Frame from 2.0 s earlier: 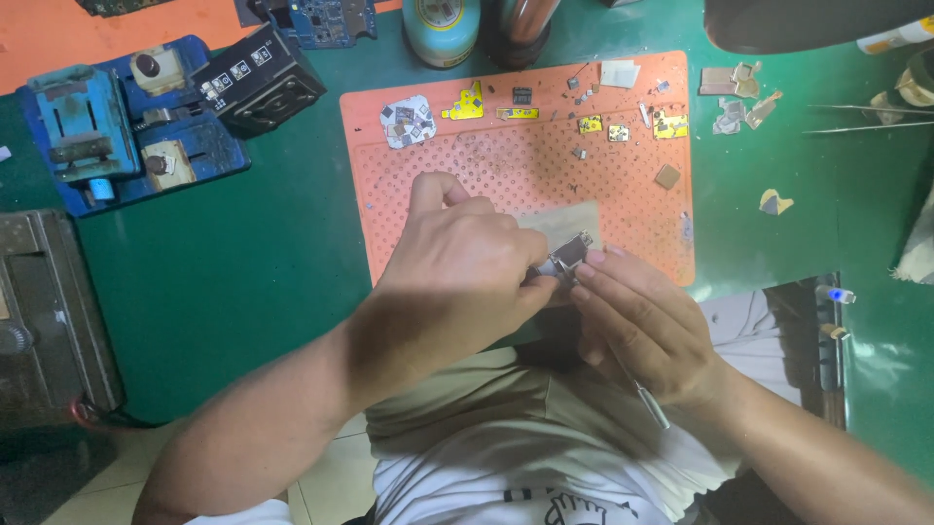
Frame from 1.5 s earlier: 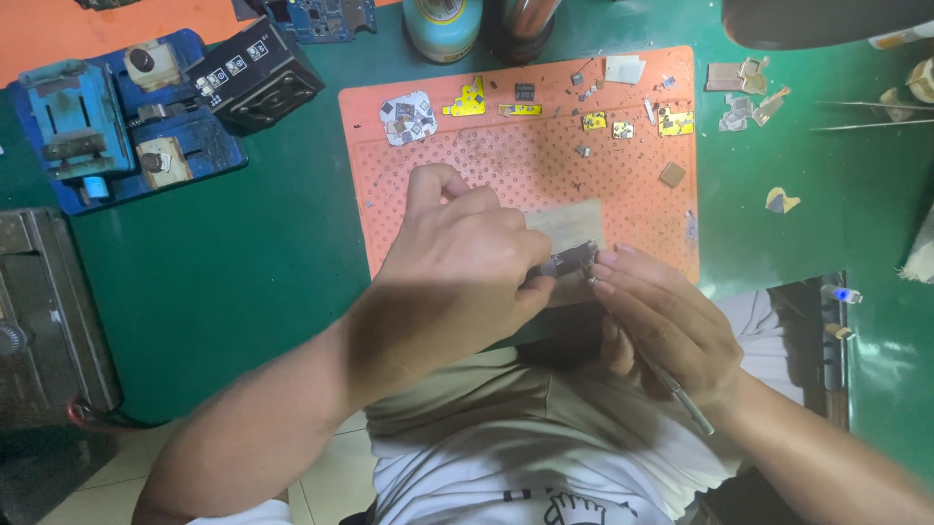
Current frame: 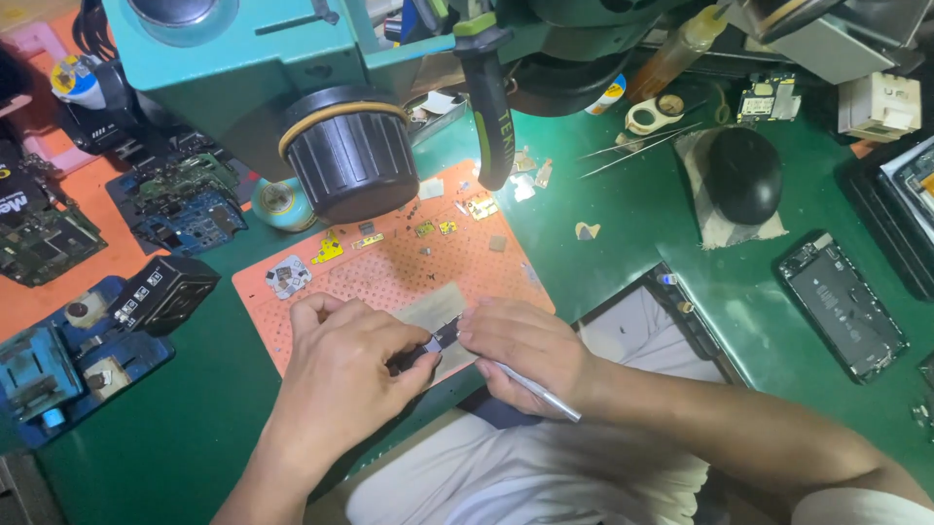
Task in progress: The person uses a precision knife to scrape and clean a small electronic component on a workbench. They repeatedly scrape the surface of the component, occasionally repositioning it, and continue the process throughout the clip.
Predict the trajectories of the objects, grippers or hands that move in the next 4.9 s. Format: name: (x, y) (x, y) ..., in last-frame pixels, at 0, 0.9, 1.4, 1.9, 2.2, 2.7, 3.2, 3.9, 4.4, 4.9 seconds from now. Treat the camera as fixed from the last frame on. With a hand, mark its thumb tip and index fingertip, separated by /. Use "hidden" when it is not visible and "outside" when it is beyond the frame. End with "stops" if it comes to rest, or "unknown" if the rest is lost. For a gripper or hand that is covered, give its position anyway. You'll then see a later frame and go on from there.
silver precision knife: (525, 382) (496, 390) (486, 391) (485, 391) (482, 392) (485, 394) (487, 397) (484, 394) (466, 393) (464, 392)
small black circuit board: (444, 337) (427, 336) (426, 333) stops
left hand: (435, 358)/(427, 350) (411, 349)/(399, 364) (410, 344)/(393, 360) (403, 339)/(390, 363) (407, 337)/(391, 363) (409, 340)/(391, 361) (410, 344)/(398, 364) (407, 346)/(385, 367) (419, 345)/(392, 368) (424, 356)/(385, 374)
right hand: (483, 366)/(463, 341) (457, 373)/(443, 345) (444, 376)/(436, 345) (442, 372)/(434, 342) (442, 375)/(432, 342) (444, 384)/(437, 344) (443, 372)/(435, 351) (451, 389)/(443, 356) (442, 373)/(431, 357) (440, 370)/(429, 358)

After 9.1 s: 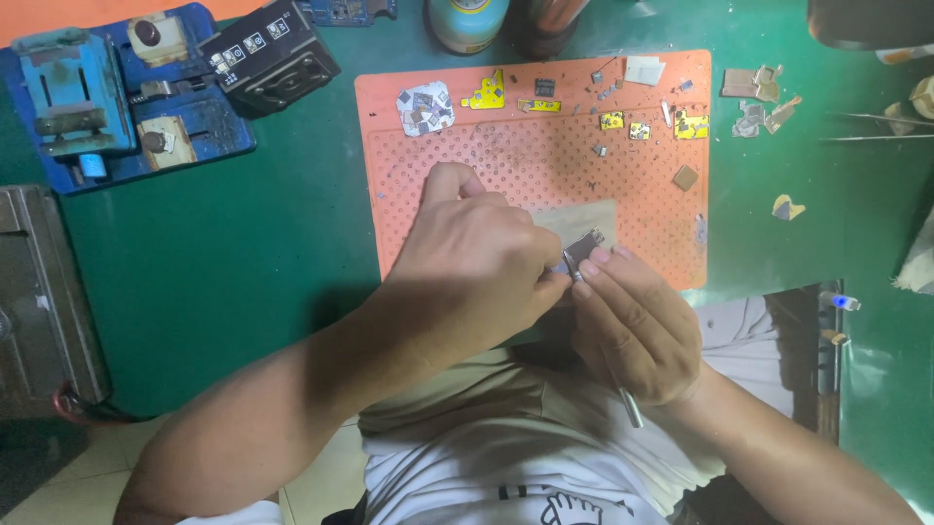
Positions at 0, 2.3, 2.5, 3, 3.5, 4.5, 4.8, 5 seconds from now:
silver precision knife: (603, 346) (835, 213) stops
metal tweezers: (889, 127) (797, 298) (615, 304) (606, 296) stops
right hand: (586, 300)/(580, 286) (811, 277)/(824, 246) (624, 313)/(627, 294) (614, 300)/(612, 290) (617, 294)/(615, 292) stops

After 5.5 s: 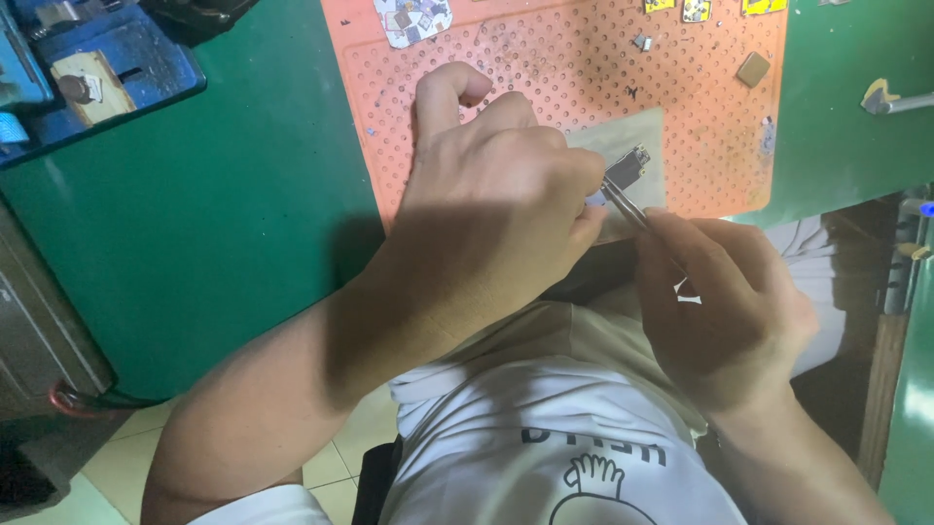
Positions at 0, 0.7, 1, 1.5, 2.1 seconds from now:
metal tweezers: (648, 230) (653, 232) (654, 230) (693, 229) outside
small black circuit board: (620, 175) (619, 176) (619, 175) (619, 178) (635, 201)
left hand: (560, 195)/(535, 218) (552, 194)/(527, 223) (569, 190)/(535, 219) (577, 200)/(541, 220) (610, 224)/(662, 178)
right hand: (655, 223)/(656, 224) (671, 220)/(658, 226) (674, 218)/(657, 228) (702, 223)/(697, 216) outside

